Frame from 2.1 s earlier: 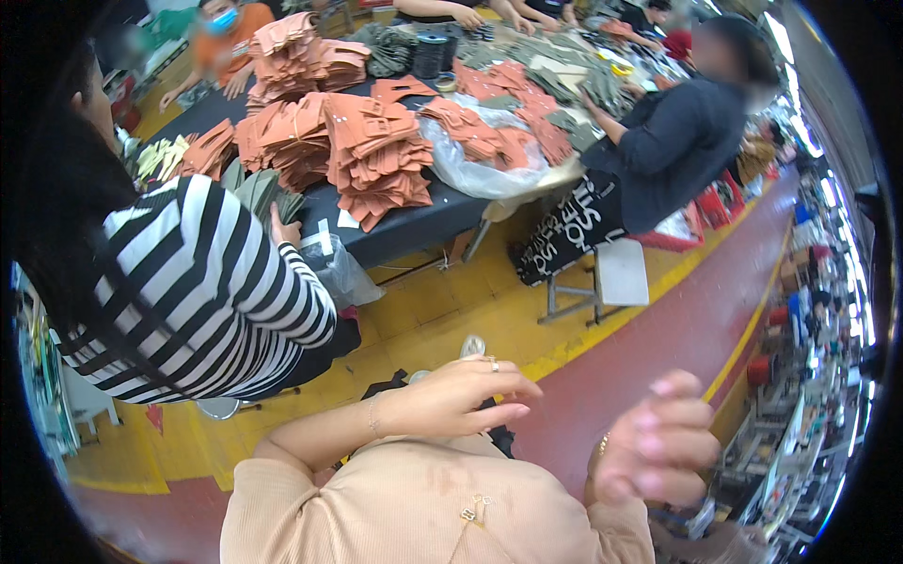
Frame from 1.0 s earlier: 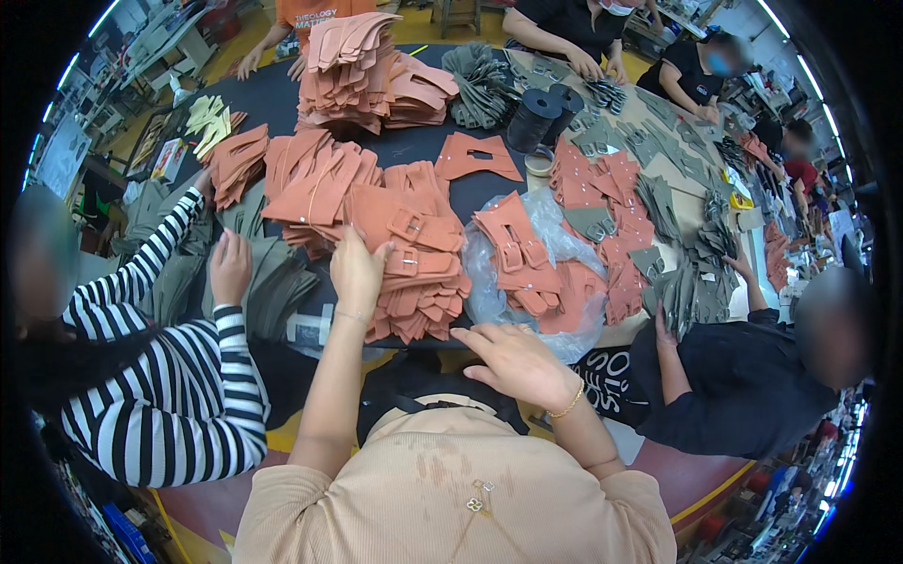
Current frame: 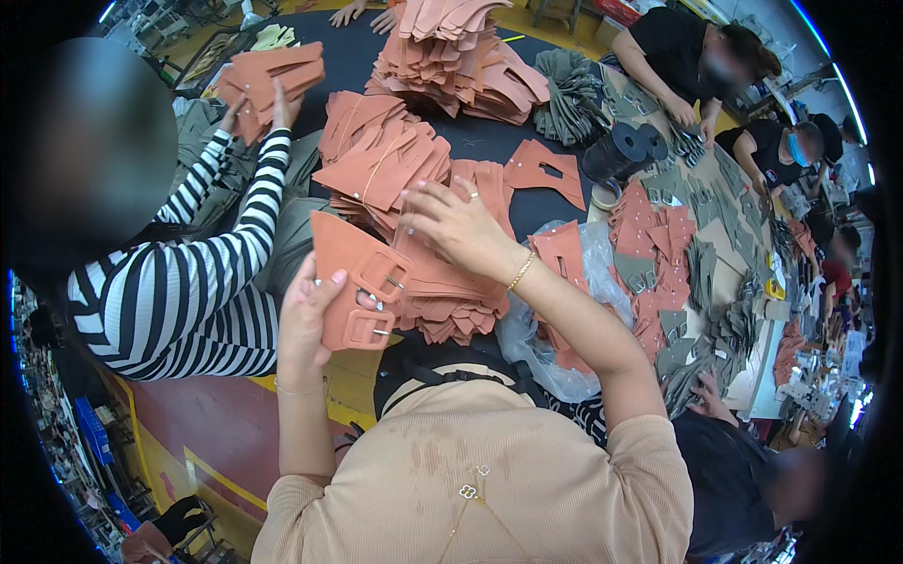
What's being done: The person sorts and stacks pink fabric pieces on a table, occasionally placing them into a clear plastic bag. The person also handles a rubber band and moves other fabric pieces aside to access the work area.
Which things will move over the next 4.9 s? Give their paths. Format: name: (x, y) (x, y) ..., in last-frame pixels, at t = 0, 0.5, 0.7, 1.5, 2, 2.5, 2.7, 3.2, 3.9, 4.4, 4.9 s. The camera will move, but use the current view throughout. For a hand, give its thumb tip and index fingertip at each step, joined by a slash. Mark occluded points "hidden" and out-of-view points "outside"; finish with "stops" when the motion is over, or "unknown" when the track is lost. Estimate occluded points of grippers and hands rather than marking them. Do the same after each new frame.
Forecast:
pink fabric piece with two buckles: (351, 282) (361, 271) (390, 288) (414, 278) (443, 270) (426, 249) (428, 234) (422, 245) (441, 261) (465, 276) (483, 292)
pink fabric piece with two straps: (430, 261) (443, 231) (481, 223) (450, 223) (463, 226) (577, 185) (574, 271) (485, 252) (517, 237) (505, 275) (508, 270)
left hand: (343, 272)/(343, 250) (347, 264)/(351, 252) (376, 275)/(380, 259) (410, 276)/(406, 260) (427, 263)/(419, 247) (410, 234)/(393, 216) (426, 268)/(418, 243) (438, 288)/(435, 258) (472, 269)/(464, 244) (494, 315)/(492, 301) (509, 340)/(510, 326)
right hand: (431, 234)/(416, 219) (444, 236)/(452, 218) (497, 234)/(504, 215) (529, 199)/(531, 196) (496, 258)/(511, 247) (611, 179)/(602, 168) (574, 239)/(563, 233) (488, 287)/(487, 262) (538, 235)/(538, 226) (513, 272)/(509, 269) (520, 304)/(516, 302)

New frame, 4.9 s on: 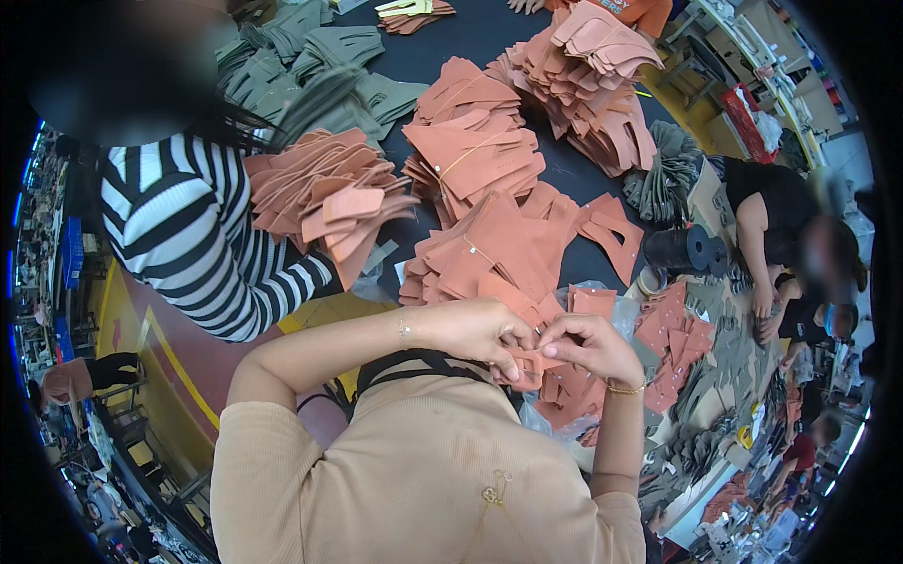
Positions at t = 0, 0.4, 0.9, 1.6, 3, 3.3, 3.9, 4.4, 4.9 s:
pink fabric piece with two buckles: (516, 324) (502, 314) (505, 303) (509, 299) (501, 300) (514, 299) (502, 277) (507, 254) (516, 254)
pink fabric piece with two straps: (550, 317) (555, 306) (556, 302) (541, 294) (556, 299) (559, 299) (556, 305) (572, 288) (569, 295)
left hand: (518, 380)/(522, 365) (506, 382)/(510, 359) (505, 373)/(510, 348) (517, 367)/(527, 344) (502, 356)/(502, 332) (507, 353)/(511, 331) (523, 321)/(529, 295) (543, 299)/(550, 262) (537, 296)/(538, 275)
right hand: (542, 351)/(538, 346) (537, 356)/(533, 349) (536, 348)/(533, 345) (544, 336)/(542, 336) (543, 325)/(541, 324) (540, 328)/(533, 327) (538, 318)/(552, 292) (572, 293)/(576, 293) (594, 285)/(589, 287)

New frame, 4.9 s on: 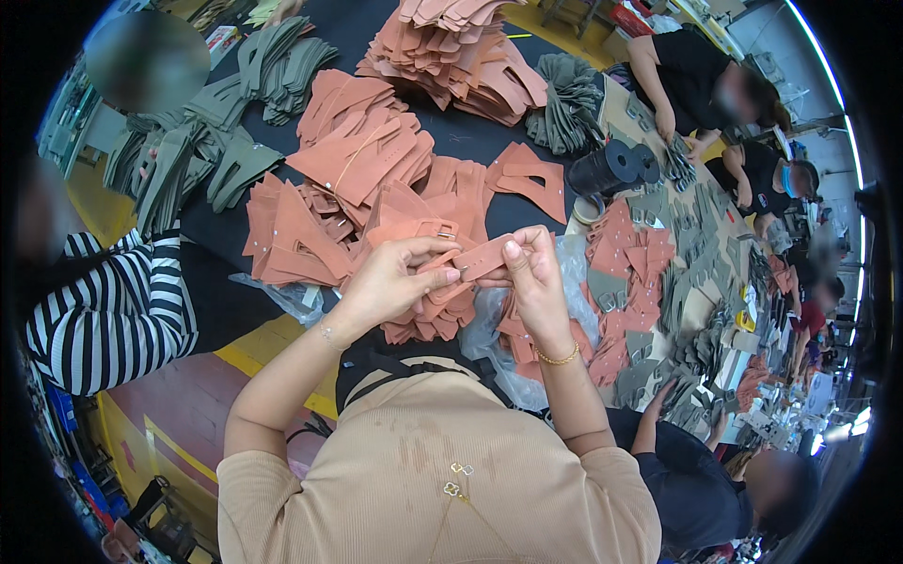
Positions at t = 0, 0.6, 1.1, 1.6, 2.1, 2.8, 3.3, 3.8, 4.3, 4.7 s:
pink fabric piece with two buckles: (423, 240) (412, 234) (443, 254) (406, 272) (410, 284) (413, 297) (411, 325) (407, 282) (413, 300) (405, 285)
pink fabric piece with two straps: (484, 261) (457, 270) (442, 326) (436, 327) (439, 346) (452, 331) (466, 364) (486, 315) (491, 312) (479, 293)
left hand: (457, 273)/(455, 251) (428, 268)/(429, 249) (432, 324)/(442, 272) (405, 295)/(399, 251) (405, 309)/(418, 294) (434, 322)/(440, 323) (434, 387)/(453, 344) (442, 341)/(453, 284) (448, 349)/(460, 308) (447, 320)/(449, 308)
right hand: (511, 241)/(508, 244) (442, 306)/(453, 293) (451, 321)/(458, 286) (450, 334)/(454, 312) (453, 358)/(458, 335) (459, 337)/(465, 346) (479, 369)/(464, 367) (502, 327)/(483, 298) (489, 335)/(492, 325) (491, 310)/(490, 278)

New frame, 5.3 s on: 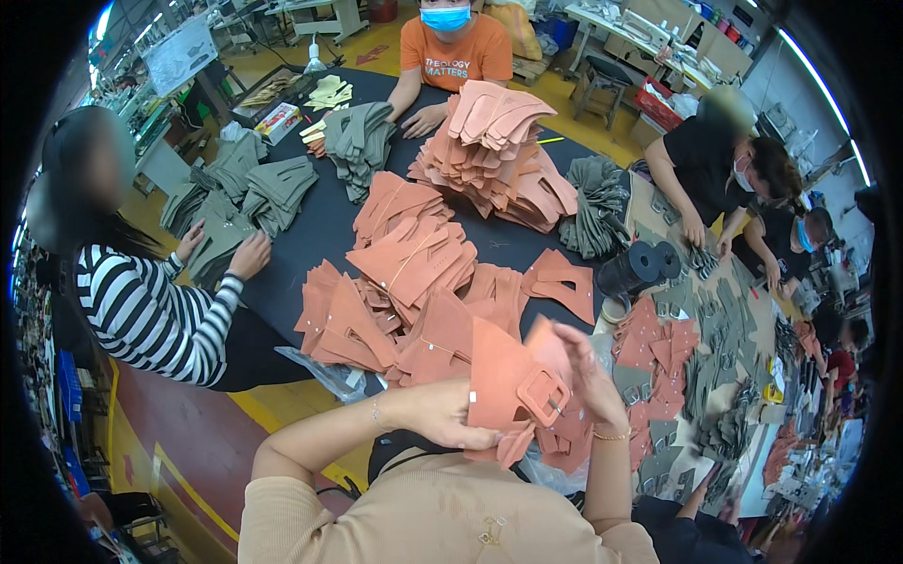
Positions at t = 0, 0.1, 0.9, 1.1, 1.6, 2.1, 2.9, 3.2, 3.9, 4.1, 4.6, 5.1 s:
pink fabric piece with two buckles: (508, 384) (494, 366) (437, 376) (432, 372) (430, 373) (454, 391) (482, 418) (488, 424) (473, 392) (467, 394) (470, 396) (467, 424)
pink fabric piece with two straps: (550, 360) (543, 380) (492, 344) (485, 354) (486, 386) (528, 351) (535, 405) (528, 402) (513, 354) (522, 353) (531, 354) (508, 414)
left hand: (498, 435)/(513, 420) (478, 419)/(488, 405) (432, 362)/(449, 336) (432, 354)/(445, 335) (440, 368)/(440, 340) (468, 399)/(480, 352) (482, 394)/(481, 375) (485, 394)/(481, 377) (489, 374)/(488, 346) (498, 377)/(497, 353) (497, 376)/(499, 354) (496, 411)/(498, 379)
right hand: (587, 349)/(557, 328) (572, 349)/(542, 333) (500, 372)/(496, 360) (499, 376)/(493, 363) (500, 374)/(488, 359) (525, 358)/(526, 353) (513, 376)/(507, 378) (506, 387)/(495, 387) (518, 349)/(527, 351) (526, 344)/(535, 349) (550, 343)/(548, 350) (499, 395)/(519, 368)

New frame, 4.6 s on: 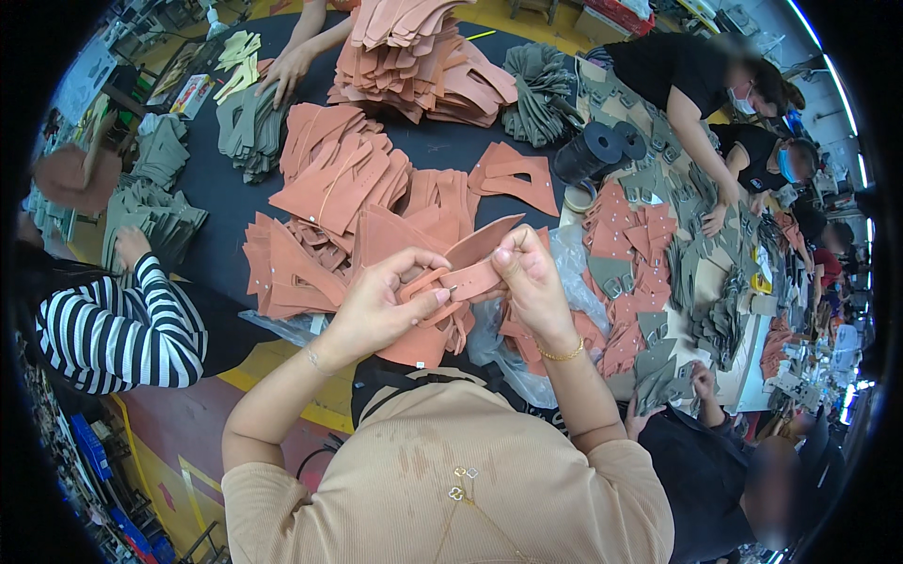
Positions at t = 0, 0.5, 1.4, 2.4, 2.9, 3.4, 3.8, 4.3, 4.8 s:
pink fabric piece with two buckles: (419, 324) (422, 357) (428, 389) (450, 364) (445, 331) (439, 309) (447, 315) (444, 303) (426, 291)
pink fabric piece with two straps: (480, 262) (464, 337) (494, 373) (489, 391) (476, 369) (471, 343) (483, 340) (483, 331) (477, 326)
left hand: (444, 295)/(443, 269) (451, 336)/(446, 299) (444, 410)/(455, 396) (457, 356)/(474, 342) (446, 337)/(446, 329) (449, 312)/(445, 310) (461, 314)/(454, 310) (469, 310)/(463, 302) (478, 323)/(455, 317)
right hand: (499, 246)/(500, 254) (448, 319)/(466, 282) (487, 380)/(473, 353) (476, 323)/(481, 306) (477, 299)/(477, 300) (496, 306)/(473, 279) (508, 299)/(477, 273) (489, 309)/(490, 270) (533, 283)/(523, 294)

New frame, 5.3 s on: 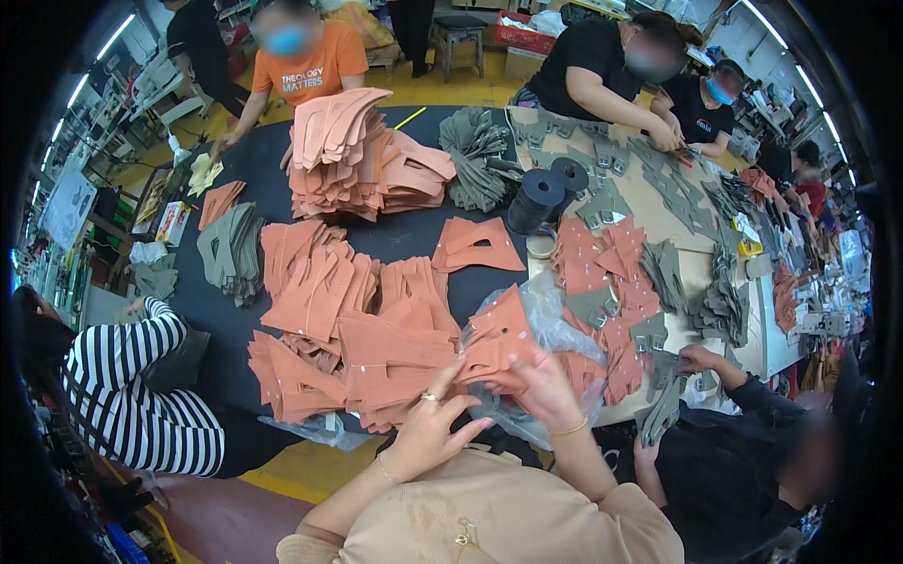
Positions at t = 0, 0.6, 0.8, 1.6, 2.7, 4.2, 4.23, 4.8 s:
pink fabric piece with two buckles: (480, 364) (511, 309) (504, 265) (463, 244) stops
pink fabric piece with two straps: (515, 360) (550, 282) (543, 298) (499, 245) stops
small stack of buckled pink uppers: (502, 327) (502, 327) (502, 327) (502, 327) (506, 345) (503, 348) (504, 347) (587, 304)
left hand: (487, 424)/(480, 402) (471, 451)/(471, 416) (467, 450)/(468, 415) (465, 436)/(468, 402) (468, 454)/(467, 422) (471, 451)/(466, 420) (470, 452)/(467, 420) (399, 340)/(387, 295)
right hand: (511, 354)/(496, 346) (562, 300)/(558, 289) (554, 297)/(552, 285) (525, 271)/(530, 257) (511, 345)/(537, 330) (513, 340)/(522, 322) (515, 341)/(524, 323) (604, 308)/(600, 293)

